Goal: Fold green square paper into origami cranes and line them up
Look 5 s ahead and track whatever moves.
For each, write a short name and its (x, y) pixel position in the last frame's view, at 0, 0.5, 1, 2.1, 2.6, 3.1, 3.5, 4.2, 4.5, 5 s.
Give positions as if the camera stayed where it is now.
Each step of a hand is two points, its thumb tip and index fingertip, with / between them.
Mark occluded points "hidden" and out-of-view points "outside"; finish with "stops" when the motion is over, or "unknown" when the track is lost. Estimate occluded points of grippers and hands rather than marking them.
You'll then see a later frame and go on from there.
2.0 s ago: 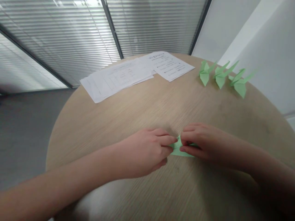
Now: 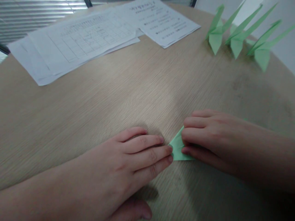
green folded origami paper: (189, 145) (189, 145) (189, 144) (188, 146) (192, 146) (191, 145) (192, 146) (200, 144) (195, 144) (177, 166)
left hand: (156, 209)/(176, 163) (158, 212)/(176, 164) (158, 210)/(177, 163) (168, 214)/(180, 165) (174, 207)/(186, 163) (173, 211)/(187, 165) (174, 212)/(186, 164) (175, 210)/(185, 166) (164, 169)/(166, 143) (161, 158)/(167, 137)
right hand: (183, 144)/(192, 154) (182, 144)/(191, 153) (182, 146)/(190, 152) (183, 147)/(188, 148) (191, 155)/(188, 149) (188, 149)/(192, 150) (192, 154)/(191, 150) (214, 156)/(196, 132) (197, 138)/(191, 130) (189, 156)/(191, 156)

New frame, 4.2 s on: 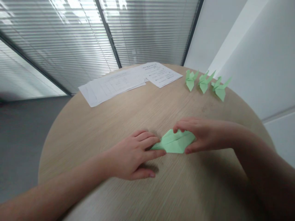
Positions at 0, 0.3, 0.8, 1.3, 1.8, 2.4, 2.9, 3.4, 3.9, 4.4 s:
green folded origami paper: (176, 141) (174, 143) (163, 156) (168, 149) (166, 146) (170, 143) stops
left hand: (157, 177)/(167, 155) (153, 155)/(157, 142) (153, 150)/(157, 138) (161, 173)/(161, 147) (160, 184)/(161, 154) (150, 168)/(160, 156) (153, 168)/(161, 155) (154, 169)/(161, 153) (158, 178)/(162, 151) (155, 166)/(152, 145)
right hand: (185, 150)/(175, 136) (175, 139)/(173, 135) (170, 150)/(172, 151) (167, 145)/(165, 144) (169, 141)/(161, 141) (175, 143)/(162, 142) (171, 142)/(161, 142) (169, 143)/(161, 141) (169, 142)/(161, 141) (176, 137)/(169, 136)

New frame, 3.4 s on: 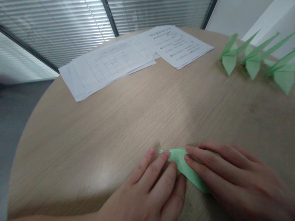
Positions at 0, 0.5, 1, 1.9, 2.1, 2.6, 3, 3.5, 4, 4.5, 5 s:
green folded origami paper: (199, 168) (203, 168) (206, 173) (195, 195) (197, 196) (171, 159) (172, 163) (173, 166) (169, 172) (168, 165) (175, 171)
left hand: (177, 209)/(185, 180) outside/(188, 178) (185, 220)/(172, 171) (170, 161)/(174, 148) (180, 145)/(188, 150) (177, 139)/(174, 147) (180, 144)/(174, 155) (181, 144)/(172, 149) (177, 138)/(170, 143) (172, 131)/(165, 139) (180, 137)/(170, 145)
right hand: (209, 180)/(185, 163) (209, 178)/(187, 164) (218, 166)/(201, 157) (201, 181)/(206, 169) unknown

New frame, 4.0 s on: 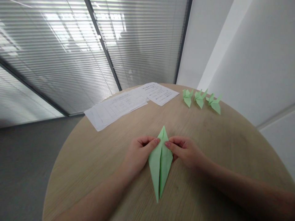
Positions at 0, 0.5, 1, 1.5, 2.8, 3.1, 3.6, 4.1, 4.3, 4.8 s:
green folded origami paper: (160, 161) (161, 161) (165, 163) (171, 162) (177, 162) (177, 164) (179, 169) (178, 172) (173, 161) (165, 146)
left hand: (161, 140)/(160, 147) (160, 139)/(158, 146) (165, 142)/(161, 149) (166, 147)/(167, 142) outside/(199, 202) outside (164, 175)/(173, 165) (171, 165)/(164, 164) (167, 157)/(164, 156) (163, 146)/(158, 138)
right hand: (163, 143)/(163, 151) (164, 143)/(171, 153) (166, 137)/(167, 143) (168, 134)/(174, 141) (168, 139)/(171, 141) (167, 140)/(170, 141) (173, 136)/(168, 130) (183, 163)/(188, 162) (178, 154)/(183, 154) (172, 144)/(178, 143)

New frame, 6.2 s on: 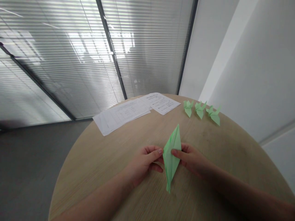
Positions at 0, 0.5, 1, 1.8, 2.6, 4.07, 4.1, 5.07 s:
green folded origami paper: (172, 157) (172, 155) (170, 157) (167, 155) (162, 155) (164, 153) (164, 153) (163, 144)
left hand: (165, 150)/(164, 157) (165, 152)/(164, 153) (168, 153)/(162, 151) (168, 152)/(158, 156) (164, 149)/(162, 147) (163, 149)/(151, 150) (163, 148)/(152, 151) unknown
right hand: (171, 151)/(166, 154) (169, 152)/(165, 153) (168, 153)/(167, 157) (167, 154)/(167, 158) (175, 150)/(170, 149) (169, 156)/(164, 160) (170, 155)/(164, 161) (168, 158)/(164, 146)

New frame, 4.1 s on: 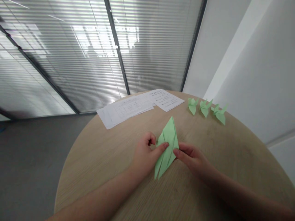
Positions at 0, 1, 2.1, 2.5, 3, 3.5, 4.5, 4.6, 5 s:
green folded origami paper: (167, 148) (166, 139) (168, 147) (167, 147) (167, 146) (166, 148) (167, 152) (166, 152) (165, 154)
right hand: (173, 150)/(167, 156) (171, 153)/(167, 141) (171, 147)/(171, 147) (169, 151)/(171, 154) (172, 152)/(173, 156) (178, 148)/(171, 146) (170, 152)/(176, 158) (169, 153)/(177, 159) (166, 157)/(172, 165)

